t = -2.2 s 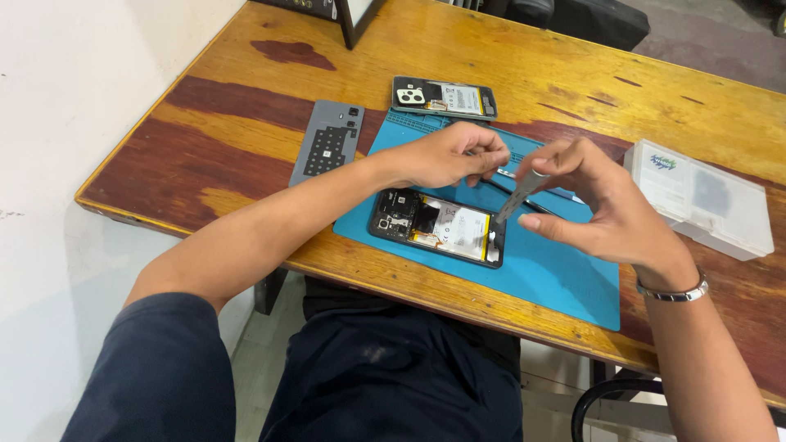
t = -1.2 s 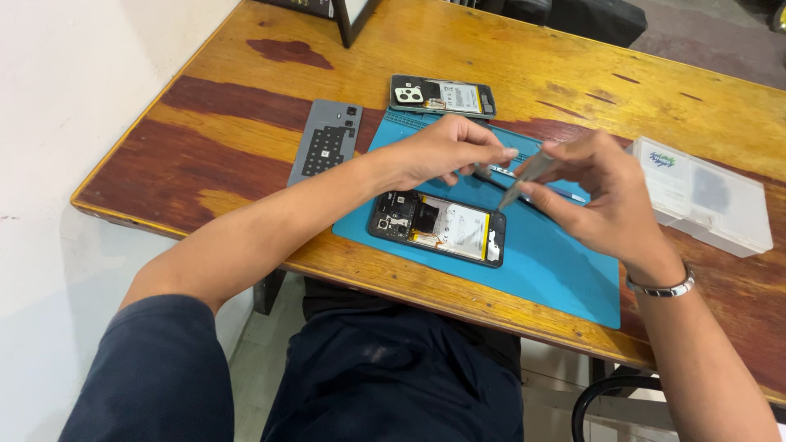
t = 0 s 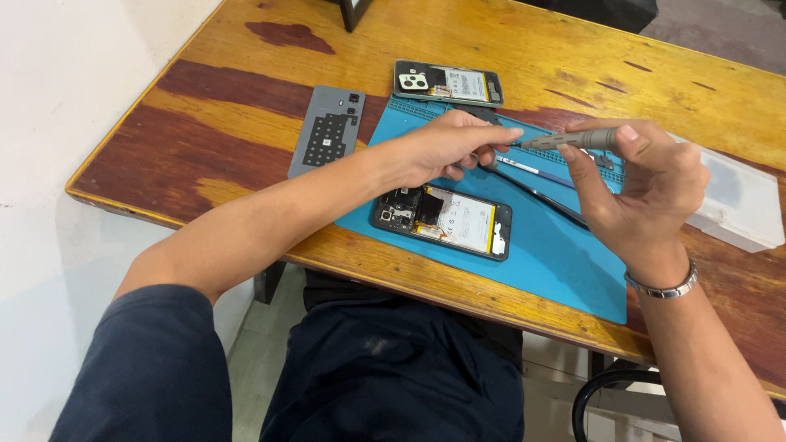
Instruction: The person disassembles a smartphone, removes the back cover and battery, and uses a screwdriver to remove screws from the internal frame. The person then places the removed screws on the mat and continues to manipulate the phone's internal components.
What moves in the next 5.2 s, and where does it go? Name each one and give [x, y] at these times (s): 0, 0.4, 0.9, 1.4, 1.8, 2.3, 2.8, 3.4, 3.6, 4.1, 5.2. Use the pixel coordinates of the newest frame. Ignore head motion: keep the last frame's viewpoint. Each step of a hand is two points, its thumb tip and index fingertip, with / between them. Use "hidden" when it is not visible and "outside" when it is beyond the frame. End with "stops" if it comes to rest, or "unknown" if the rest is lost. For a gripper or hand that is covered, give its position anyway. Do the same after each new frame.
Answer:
gray precision screwdriver: [575, 140] [572, 141] [571, 141] [573, 139] [571, 139] [573, 139] [572, 140] [591, 137] [596, 136] [551, 182] [532, 199]
left hand: [520, 133]/[501, 156] [519, 131]/[501, 156] [519, 133]/[503, 158] [520, 133]/[504, 160] [518, 131]/[501, 162] [518, 129]/[503, 161] [517, 131]/[504, 162] [529, 151]/[513, 176] [532, 150]/[516, 179] [521, 199]/[502, 244] [511, 236]/[481, 258]
right hand: [566, 145]/[622, 126] [565, 146]/[622, 128] [562, 148]/[613, 128] [570, 143]/[625, 130] [566, 145]/[620, 130] [569, 143]/[627, 129] [566, 144]/[621, 132] [594, 136]/[656, 134] [607, 138]/[667, 128] [552, 179]/[585, 148] [536, 217]/[553, 185]

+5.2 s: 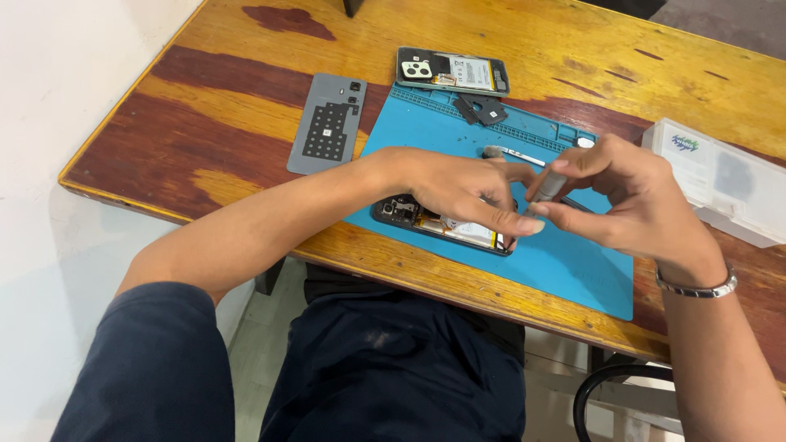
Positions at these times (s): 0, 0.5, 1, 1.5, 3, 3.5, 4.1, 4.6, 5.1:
gray precision screwdriver: [544, 194] [544, 210] [548, 225] [544, 208] [550, 173] [606, 132] [607, 142] [618, 141] [620, 143]
left hand: [523, 233]/[488, 254] [520, 243]/[495, 251] [517, 127]/[494, 144] [451, 137]/[457, 131] [521, 135]/[515, 145] [525, 127]/[514, 152] [531, 125]/[513, 158] [534, 140]/[516, 169] [529, 130]/[514, 161]
right hand: [548, 213]/[566, 180] [565, 230]/[563, 199] [598, 253]/[579, 219] [583, 232]/[572, 189] [553, 181]/[582, 141] [605, 139]/[670, 105] [605, 155]/[672, 121] [612, 154]/[688, 124] [617, 158]/[692, 141]

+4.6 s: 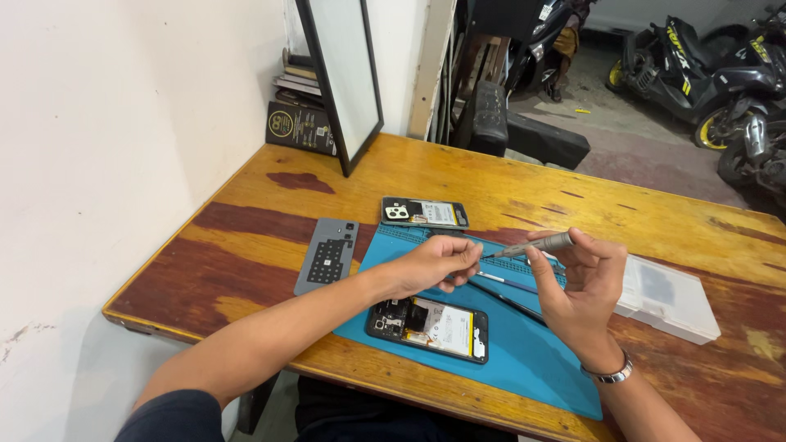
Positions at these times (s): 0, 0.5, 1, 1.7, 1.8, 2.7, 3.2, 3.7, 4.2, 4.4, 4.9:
gray precision screwdriver: [532, 247] [532, 248] [525, 252] [520, 252] [517, 249] [458, 251] [447, 258] [436, 262] [434, 264] [430, 267] [418, 268]
left hand: [481, 248]/[473, 271] [476, 241]/[470, 264] [475, 240]/[472, 262] [475, 240]/[467, 262] [475, 240]/[469, 259] [449, 244]/[429, 277] [443, 245]/[421, 286] [441, 252]/[407, 295] [438, 254]/[407, 293] [432, 232]/[405, 289] [430, 227]/[406, 256]
right hand: [533, 256]/[570, 234] [535, 259]/[573, 245] [526, 261]/[561, 249] [520, 264]/[554, 248] [518, 261]/[552, 242] [457, 254]/[475, 229] [449, 259]/[466, 237] [436, 266]/[452, 246] [430, 273]/[440, 245] [426, 278]/[433, 245] [418, 298]/[422, 259]

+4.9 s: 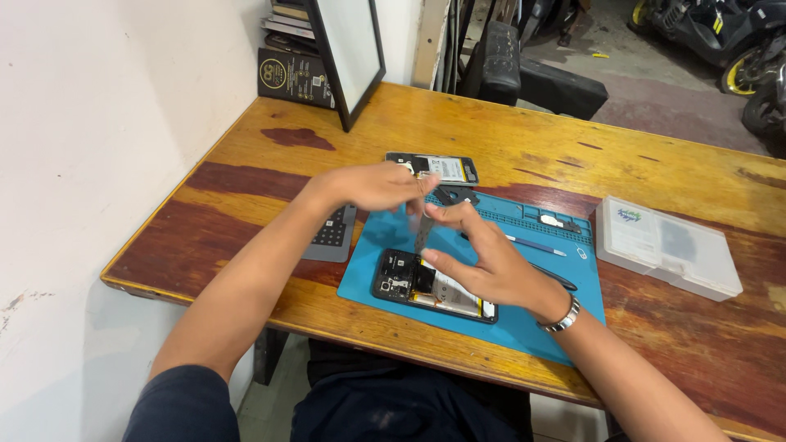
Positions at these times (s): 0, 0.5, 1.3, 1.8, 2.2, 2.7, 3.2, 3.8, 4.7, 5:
gray precision screwdriver: [425, 228] [430, 231] [434, 231] [500, 179] [512, 181] [519, 180] [519, 180] [509, 182] [434, 243] [431, 244]
left hand: [438, 185]/[412, 216] [432, 219]/[442, 210] [449, 186]/[442, 186] [458, 180]/[457, 192] [472, 181]/[467, 201] [473, 176]/[468, 196] [473, 175]/[471, 196] [463, 197]/[459, 217] [397, 292]/[406, 285] [396, 296]/[407, 286]
right hand: [425, 259]/[430, 219] [440, 296]/[437, 212] [433, 248]/[441, 208] [489, 191]/[529, 156] [498, 188]/[547, 163] [506, 191]/[557, 169] [507, 190]/[555, 169] [499, 193]/[547, 174] [432, 262]/[445, 211] [428, 263]/[440, 216]

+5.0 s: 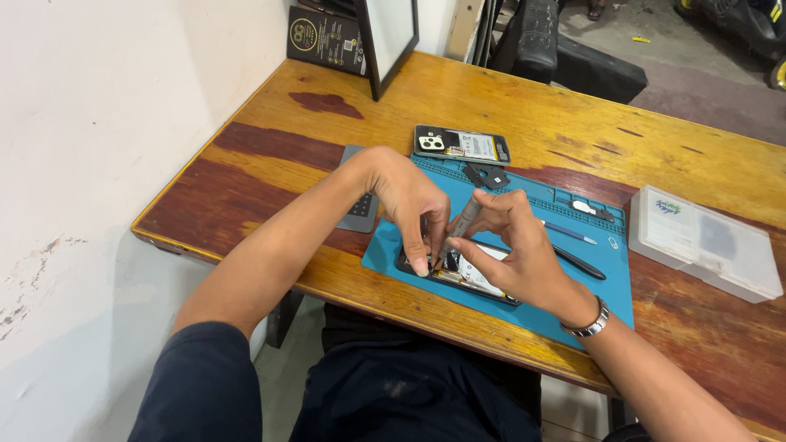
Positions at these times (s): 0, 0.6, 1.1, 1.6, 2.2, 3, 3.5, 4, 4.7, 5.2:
gray precision screwdriver: [461, 226] [458, 227] [452, 236] [460, 230] [484, 211] [502, 205] [534, 186] stops
left hand: [421, 276]/[429, 267] [412, 277]/[428, 266] [406, 268]/[427, 257] [421, 247]/[433, 244] [427, 271]/[432, 261] [429, 257]/[432, 257] [464, 211]/[453, 214] [473, 202]/[466, 215] [476, 193]/[470, 208] [446, 240]/[456, 232]
right hand: [455, 245]/[474, 197] [453, 249]/[467, 197] [450, 262]/[460, 216] [453, 250]/[472, 202] [476, 232]/[504, 181] [488, 223]/[521, 174] [517, 197]/[576, 162] [521, 192]/[581, 162] [526, 192]/[587, 167] [521, 192]/[580, 167]

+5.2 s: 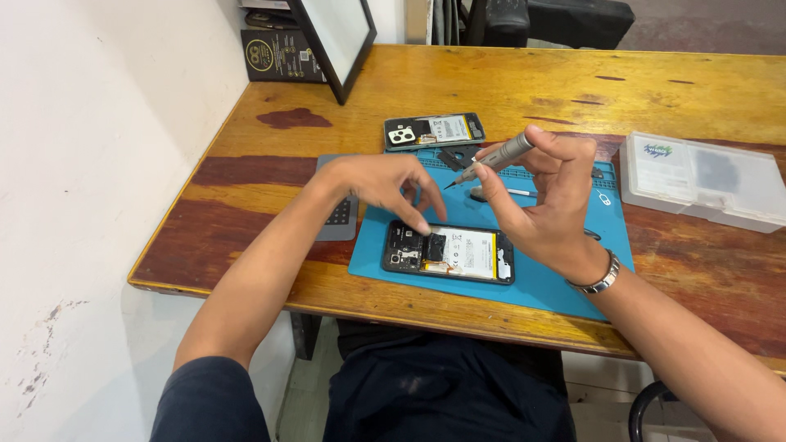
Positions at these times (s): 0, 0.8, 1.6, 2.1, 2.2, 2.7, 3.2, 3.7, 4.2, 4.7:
gray precision screwdriver: [491, 161] [496, 157] [499, 153] [489, 160] [489, 161] [490, 162] [489, 161] [484, 166] [459, 194] [438, 224]
left hand: [426, 233]/[438, 222] [439, 245]/[439, 240] [436, 172]/[434, 187] [441, 180]/[438, 192] [441, 179]/[439, 192] [441, 176]/[442, 191] [442, 179]/[443, 193] [442, 191]/[440, 203] [410, 230]/[422, 242] [404, 268]/[422, 265]
right hand: [482, 172]/[526, 136] [486, 166]/[531, 129] [489, 165]/[540, 129] [480, 174]/[523, 135] [480, 175]/[523, 139] [480, 173]/[525, 140] [480, 174]/[523, 140] [478, 177]/[518, 139] [452, 213]/[473, 159] [436, 241]/[444, 182]

